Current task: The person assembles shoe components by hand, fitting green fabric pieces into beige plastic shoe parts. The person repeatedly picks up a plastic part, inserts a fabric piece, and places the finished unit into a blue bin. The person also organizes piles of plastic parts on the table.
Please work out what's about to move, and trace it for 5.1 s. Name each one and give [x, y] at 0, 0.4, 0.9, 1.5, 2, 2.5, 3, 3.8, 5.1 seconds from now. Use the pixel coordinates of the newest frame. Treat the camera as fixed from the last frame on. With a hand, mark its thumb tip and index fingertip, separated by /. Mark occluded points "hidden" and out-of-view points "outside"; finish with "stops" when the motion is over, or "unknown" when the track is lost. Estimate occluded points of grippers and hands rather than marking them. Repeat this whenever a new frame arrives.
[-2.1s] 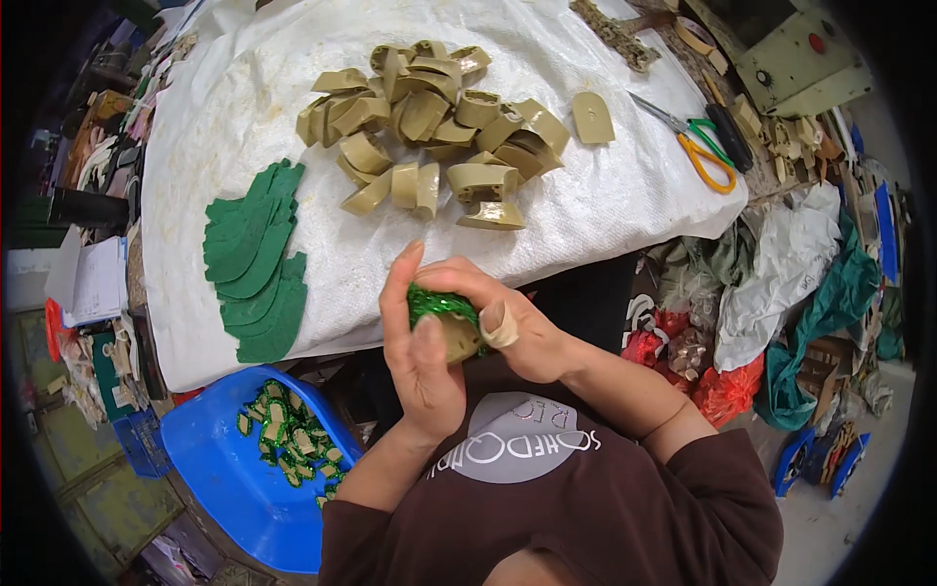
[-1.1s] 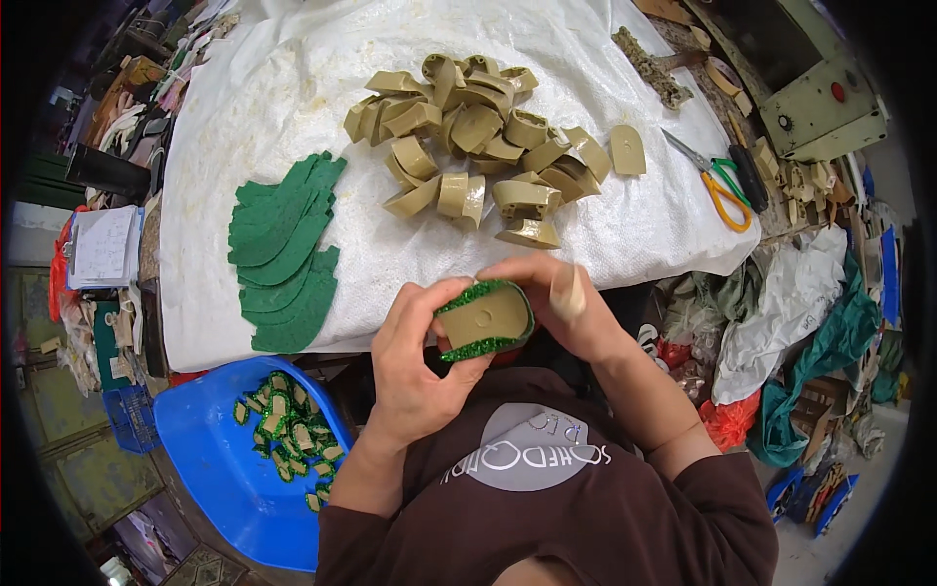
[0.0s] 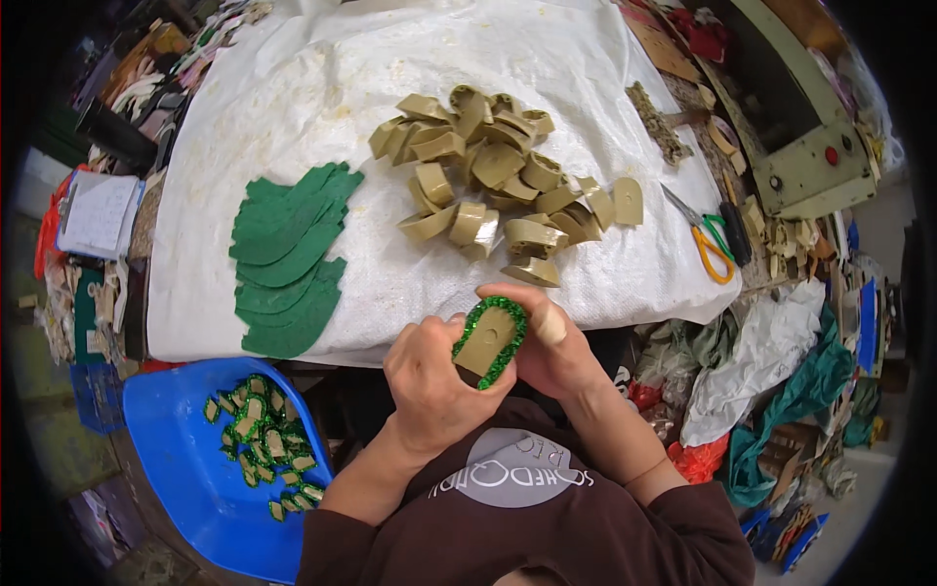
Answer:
beige heel wrapped in green glitter fabric: [488, 340] [494, 335] [269, 376] hidden hidden hidden hidden hidden hidden
curved green fabric piece: [290, 224] [290, 224] [290, 224] [290, 224] [282, 206] [337, 154] [295, 180] [326, 178] [433, 321]
left hand: [501, 353]/[462, 328] [506, 347]/[459, 328] [294, 383]/[250, 374] [276, 353]/[265, 333] [315, 310]/[308, 288] [321, 292]/[305, 249] [309, 280]/[290, 253] [341, 312]/[300, 265] [412, 315]/[436, 290]
right hand: [528, 304]/[485, 299] [506, 345]/[481, 287] [418, 281]/[389, 226] [312, 244]/[289, 225] [332, 221]/[304, 216] [351, 177]/[347, 166] [303, 206]/[306, 200] [349, 203]/[344, 191] [538, 319]/[525, 297]

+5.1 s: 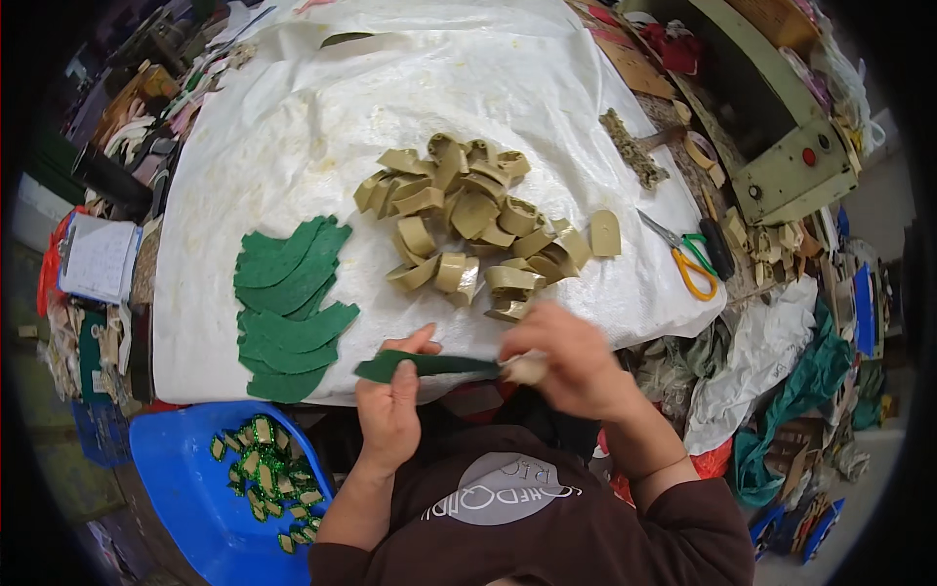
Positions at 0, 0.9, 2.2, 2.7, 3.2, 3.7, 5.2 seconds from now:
curved green fabric piece: [425, 365] [440, 336] [433, 345] [432, 362] [447, 346] [460, 351] [483, 358]
beige plastic shoe heel: [571, 242] [611, 251] [477, 374] [471, 372] [468, 352] [469, 352] [466, 391]
left hand: [405, 361]/[426, 335] [413, 341]/[446, 314] [418, 354]/[452, 322] [426, 371]/[455, 331] [415, 365]/[425, 348] [442, 376]/[442, 351] [464, 403]/[460, 404]
right hand: [521, 357]/[507, 340] [616, 281]/[624, 244] [490, 365]/[488, 356] [483, 363]/[481, 351] [489, 380]/[481, 353] [495, 363]/[480, 343] [527, 357]/[500, 339]

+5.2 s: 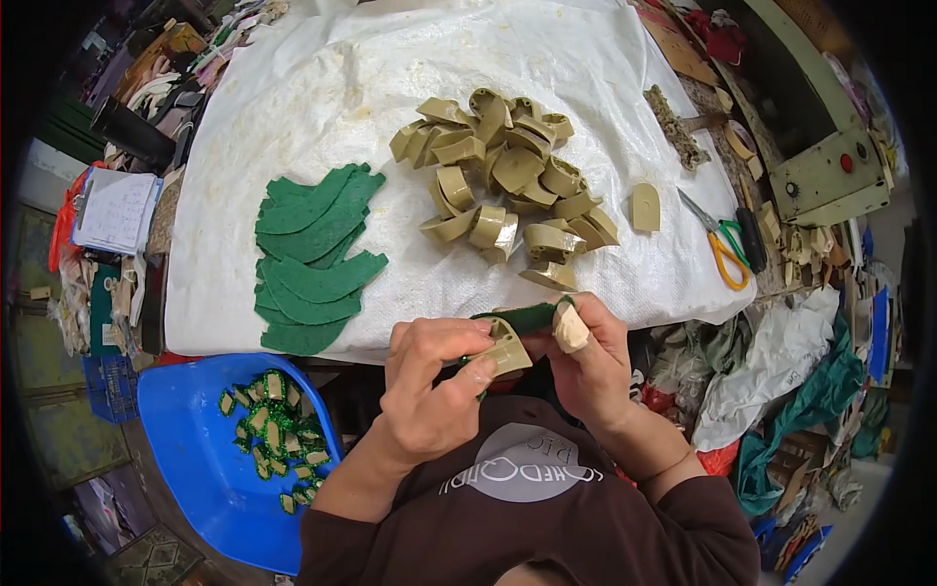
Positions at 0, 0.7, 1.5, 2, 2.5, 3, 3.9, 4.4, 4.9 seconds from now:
curved green fabric piece: [520, 316] [515, 336] [495, 314] [494, 319] [476, 327] [493, 325] [438, 294] [398, 296] [404, 297]
beige plastic shoe heel: [501, 349] [508, 353] [499, 326] [492, 332] [496, 344] [505, 355] [449, 320] [416, 316] [425, 318]
left hand: [494, 364]/[492, 363] [489, 358]/[487, 362] [496, 328]/[476, 321] [494, 350]/[487, 341] [465, 340]/[466, 263] [455, 361]/[462, 260] [385, 300]/[413, 247] [372, 326]/[382, 250] [375, 326]/[384, 255]
right hand: [564, 321]/[536, 300] [540, 350]/[512, 296] [513, 324]/[514, 302] [545, 364]/[531, 290] [504, 369]/[506, 288] [513, 318]/[480, 303] [498, 325]/[481, 265] [585, 211]/[582, 140] [579, 227]/[569, 170]

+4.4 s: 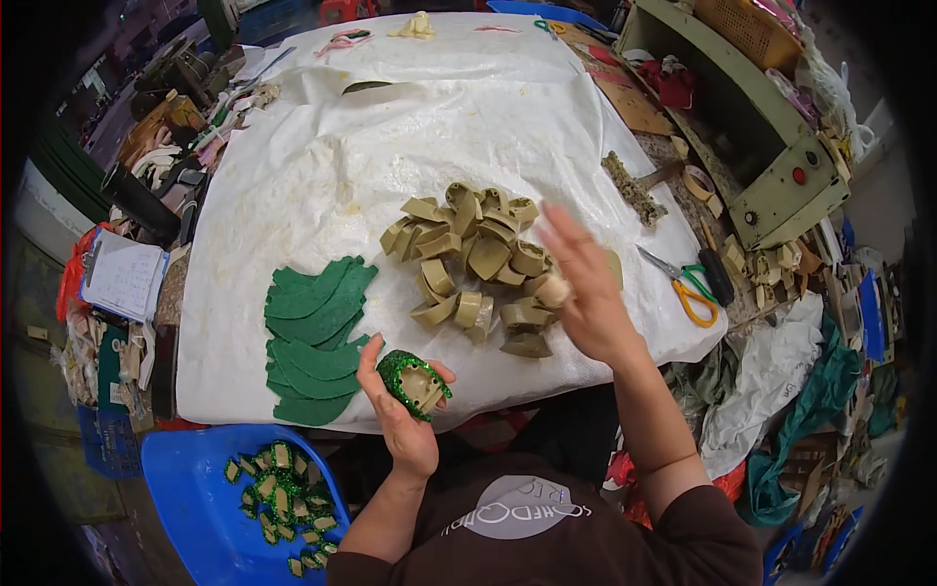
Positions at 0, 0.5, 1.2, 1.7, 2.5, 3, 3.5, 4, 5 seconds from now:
curved green fabric piece: [400, 371] [405, 372] [417, 368] [487, 383] [480, 429] [505, 421] [503, 413] [492, 402] hidden
beige plastic shoe heel: [416, 387] [423, 388] [435, 384] [487, 394] [484, 415] [501, 403] [496, 396] [479, 395] hidden
left hand: [380, 396]/[383, 333] [382, 396]/[385, 337] [395, 394]/[396, 332] [522, 433]/[474, 357] [483, 431]/[484, 384] [514, 415]/[487, 384] [512, 402]/[473, 383] [504, 402]/[455, 384] [275, 484]/[247, 478]
right hand: [553, 285]/[545, 225] [551, 299]/[537, 251] [558, 312]/[549, 269] [489, 409]/[488, 360] [500, 394]/[502, 385] [519, 365]/[496, 368] [511, 370]/[490, 351] [495, 393]/[475, 356] [403, 375]/[377, 348]

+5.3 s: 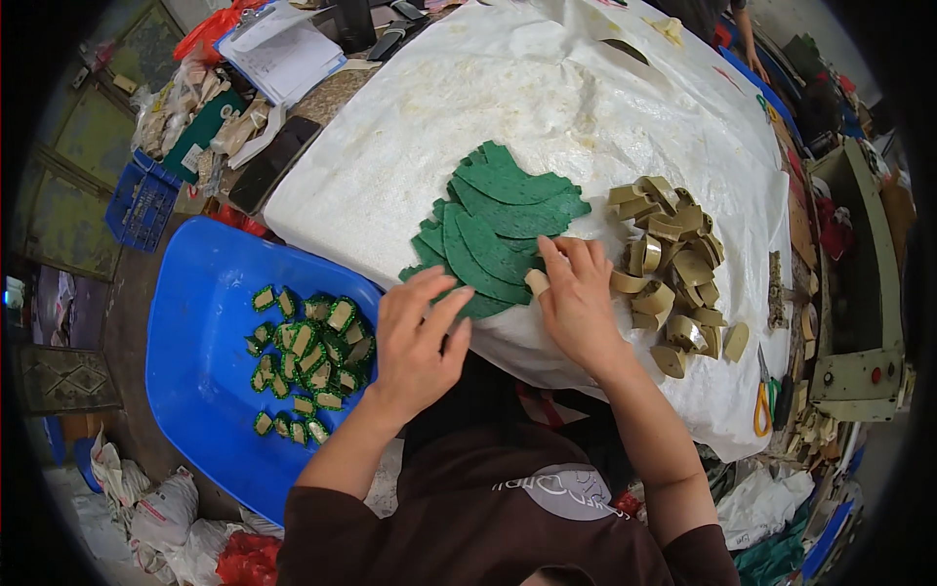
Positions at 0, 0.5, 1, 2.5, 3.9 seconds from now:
curved green fabric piece: [495, 256] [609, 293] [616, 328] [610, 335] [638, 355]
beige plastic shoe heel: [736, 341] [736, 341] [736, 341] [761, 379] [671, 387]
left hand: [453, 321]/[461, 292] [509, 345]/[505, 290] [611, 325]/[626, 314] [601, 326]/[620, 310] [623, 357]/[646, 347]
right hand: [545, 281]/[544, 247] [637, 334]/[644, 319] [716, 374]/[731, 354] [745, 381]/[769, 366] [652, 384]/[686, 379]

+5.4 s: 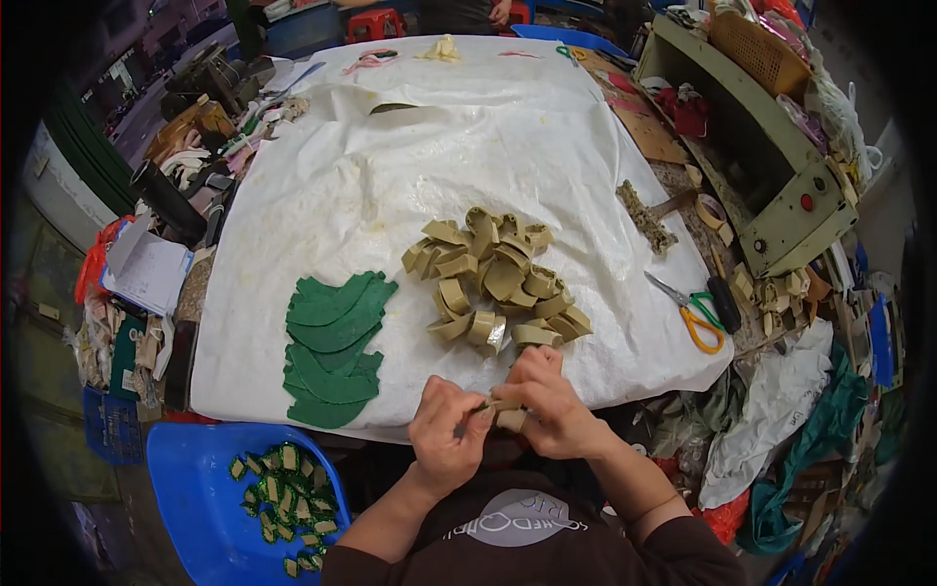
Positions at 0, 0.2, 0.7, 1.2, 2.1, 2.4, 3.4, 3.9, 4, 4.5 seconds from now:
curved green fabric piece: [488, 406] [481, 395] [464, 365] [498, 395] [498, 413] [503, 421] [489, 406] [465, 409] stops
beige plastic shoe heel: [501, 407] [497, 419] [454, 389] [485, 422] [490, 423] [495, 419] [489, 412] [486, 422] [487, 425] [478, 426]
left hand: [493, 404]/[481, 402] [496, 410]/[482, 410] [445, 409]/[445, 407] [474, 436]/[473, 434] [484, 430]/[468, 431] [490, 430]/[485, 429] [491, 420]/[476, 415] [463, 426]/[465, 363] [471, 425]/[473, 367] [469, 417]/[464, 372]
right hand: [520, 414]/[495, 398] [506, 429]/[487, 412] [495, 429]/[486, 403] [536, 393]/[512, 381] [504, 418]/[490, 386] [499, 413]/[488, 380] [527, 403]/[507, 389] [499, 442]/[489, 383] [493, 451]/[487, 393] [479, 448]/[472, 397]

